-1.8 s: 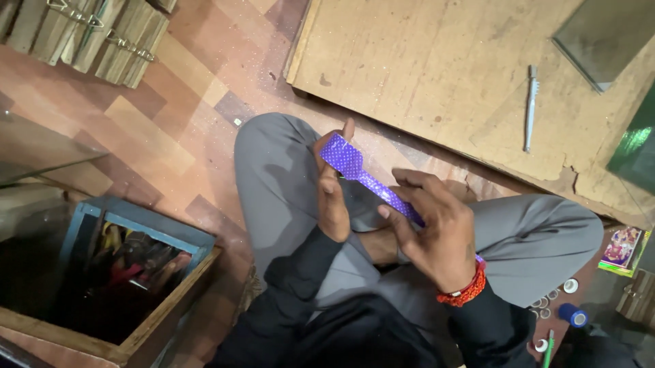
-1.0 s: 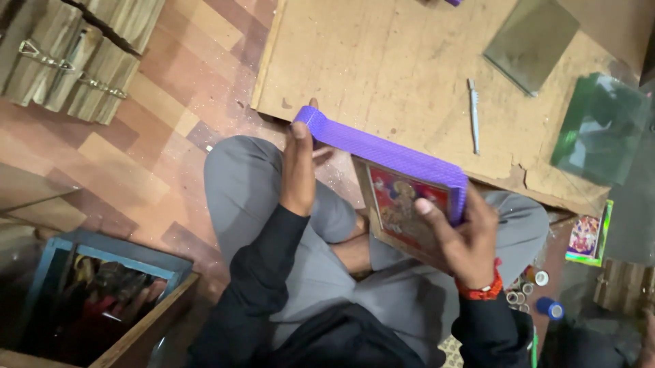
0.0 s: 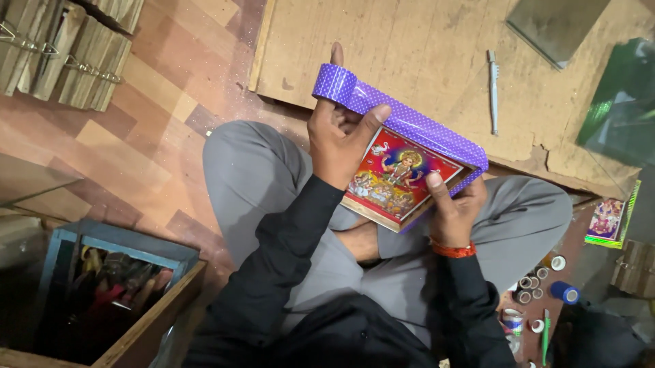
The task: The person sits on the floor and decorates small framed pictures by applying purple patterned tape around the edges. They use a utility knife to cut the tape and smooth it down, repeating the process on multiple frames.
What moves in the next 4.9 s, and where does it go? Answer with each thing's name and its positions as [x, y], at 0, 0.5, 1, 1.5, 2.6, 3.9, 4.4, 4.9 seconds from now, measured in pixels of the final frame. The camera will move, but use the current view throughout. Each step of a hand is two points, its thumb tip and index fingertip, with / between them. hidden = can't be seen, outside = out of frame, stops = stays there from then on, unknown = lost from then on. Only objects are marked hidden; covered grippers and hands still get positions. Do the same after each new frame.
roll of purple dotted tape: [334, 83] [341, 91] [330, 94] [320, 105] [311, 122] [309, 138] stops
red framed picture with purple taped edges: [401, 174] [405, 178] [400, 174] [402, 182] [399, 196] [407, 196] stops
left hand: [387, 108]/[334, 50] [392, 112]/[337, 52] [361, 104]/[327, 58] [381, 127]/[318, 73] [369, 138]/[311, 85] [370, 153]/[310, 100] stops
right hand: [434, 177]/[445, 160] [478, 182]/[468, 144] [373, 119]/[386, 101] [425, 143]/[424, 146] [475, 130]/[489, 116] [474, 168]/[501, 131] [494, 151]/[539, 134] [442, 153]/[478, 121]

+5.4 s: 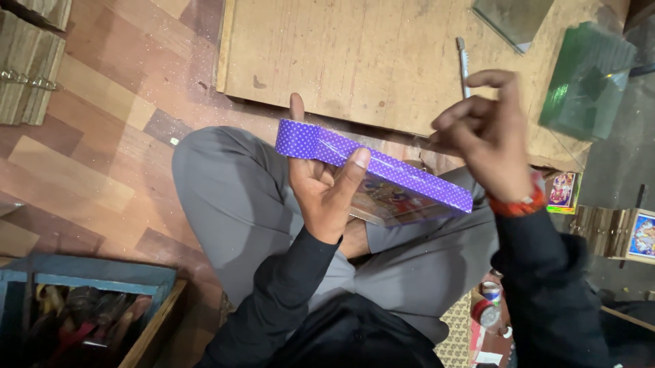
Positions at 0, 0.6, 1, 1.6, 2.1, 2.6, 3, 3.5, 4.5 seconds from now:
roll of purple dotted tape: [297, 139] [297, 142] [297, 141] [298, 126] [290, 140] [289, 147] [295, 154] [326, 174] [339, 202]
red framed picture with purple taped edges: [399, 192] [399, 193] [396, 192] [395, 185] [388, 192] [397, 200] [379, 190] [400, 210] [435, 221]
left hand: [360, 152]/[294, 100] [363, 154]/[289, 103] [362, 153]/[291, 102] [360, 138]/[295, 90] [356, 153]/[285, 102] [349, 157]/[283, 109] [350, 172]/[290, 120] [390, 216]/[319, 137] [416, 229]/[327, 159]
right hand: [452, 120]/[473, 82] [451, 156]/[499, 112] [447, 149]/[497, 112] [495, 140]/[479, 126] [417, 202]/[417, 174] [429, 222]/[449, 199] [391, 202]/[395, 176] [405, 227]/[384, 183] [463, 234]/[478, 220]

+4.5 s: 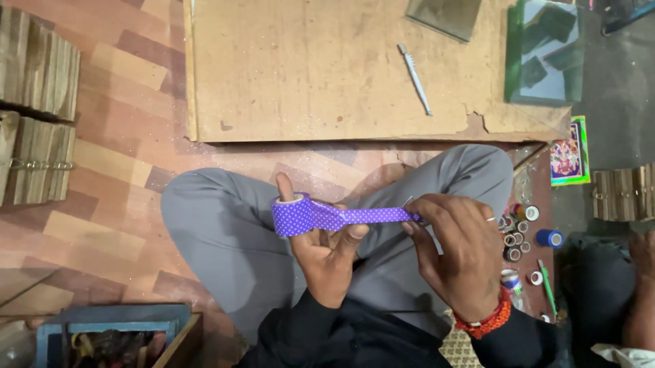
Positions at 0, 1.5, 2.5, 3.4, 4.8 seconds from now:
roll of purple dotted tape: [292, 215] [298, 210] [290, 201] [236, 114] [239, 130]
red framed picture with purple taped edges: [381, 216] [395, 229] [389, 224] [335, 182] [345, 182]
left hand: [360, 226]/[282, 180] [369, 231]/[289, 177] [362, 224]/[280, 168] [276, 132]/[246, 102] [283, 133]/[228, 103]
right hand: [410, 223]/[415, 206] [422, 225]/[437, 192] [408, 243]/[410, 214] [383, 195]/[384, 173] [413, 167]/[399, 142]

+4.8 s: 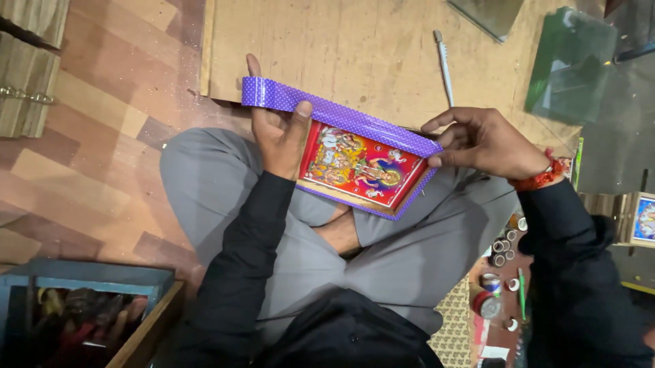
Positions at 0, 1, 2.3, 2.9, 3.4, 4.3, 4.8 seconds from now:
roll of purple dotted tape: [260, 92] [251, 100] [254, 147] [257, 155] [256, 160] [290, 49] [291, 78]
red framed picture with purple taped edges: [363, 167] [360, 171] [351, 182] [368, 186] [362, 191] [358, 167] [363, 167]
left hand: [310, 103]/[251, 59] [316, 121]/[242, 66] [295, 160]/[247, 126] [310, 179]/[255, 131] [309, 185]/[251, 133] [328, 78]/[312, 34] [338, 101]/[293, 42]
right hand: [435, 161]/[424, 133] [349, 123]/[366, 129] [399, 199]/[403, 162] [322, 185]/[288, 150] [420, 217]/[410, 190] [383, 170]/[389, 149] [396, 165]/[400, 151]

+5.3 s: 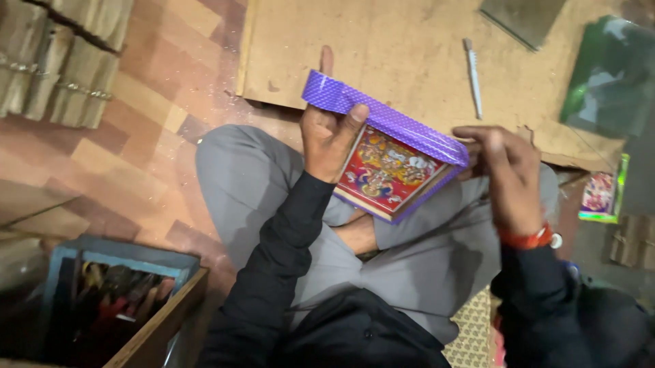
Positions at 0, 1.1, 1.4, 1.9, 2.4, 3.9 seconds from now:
roll of purple dotted tape: [322, 90] [314, 102] [307, 108] [308, 109] [292, 137] [310, 132]
red framed picture with purple taped edges: [391, 171] [393, 179] [381, 181] [386, 185] [391, 185] [416, 204]
left hand: [367, 108]/[323, 53] [366, 125]/[317, 68] [348, 121]/[313, 77] [350, 120]/[314, 79] [352, 159]/[296, 106] [349, 166]/[327, 106]
right hand: [472, 146]/[459, 136] [389, 136]/[400, 140] [388, 155]/[381, 116] [463, 202]/[471, 174] [395, 89]/[427, 56] [445, 100]/[446, 77]

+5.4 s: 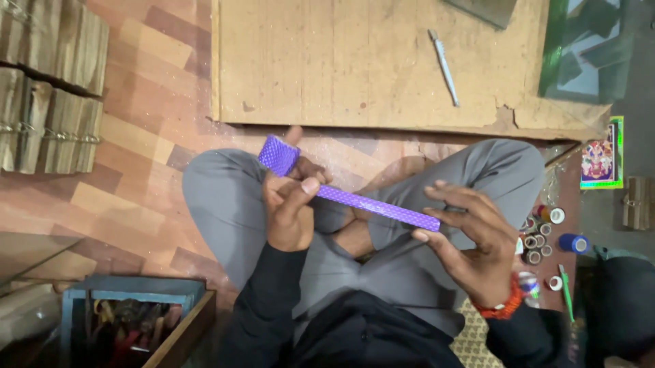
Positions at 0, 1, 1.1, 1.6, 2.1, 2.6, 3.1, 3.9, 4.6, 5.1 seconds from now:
roll of purple dotted tape: [278, 155] [245, 50] [247, 44] stops
red framed picture with purple taped edges: [374, 208] outside outside outside outside outside outside outside hidden hidden
red picture in bare wooden frame: hidden hidden hidden outside outside outside [338, 84] stops
left hand: [314, 185]/[294, 133] [276, 78]/[251, 65] [274, 72]/[251, 54] outside unknown
right hand: [421, 233]/[431, 214] outside outside [416, 94]/[411, 80] [470, 24]/outside [475, 8]/[480, 1] outside [389, 111]/[391, 98] [377, 139]/[375, 124] [380, 137]/[375, 124]

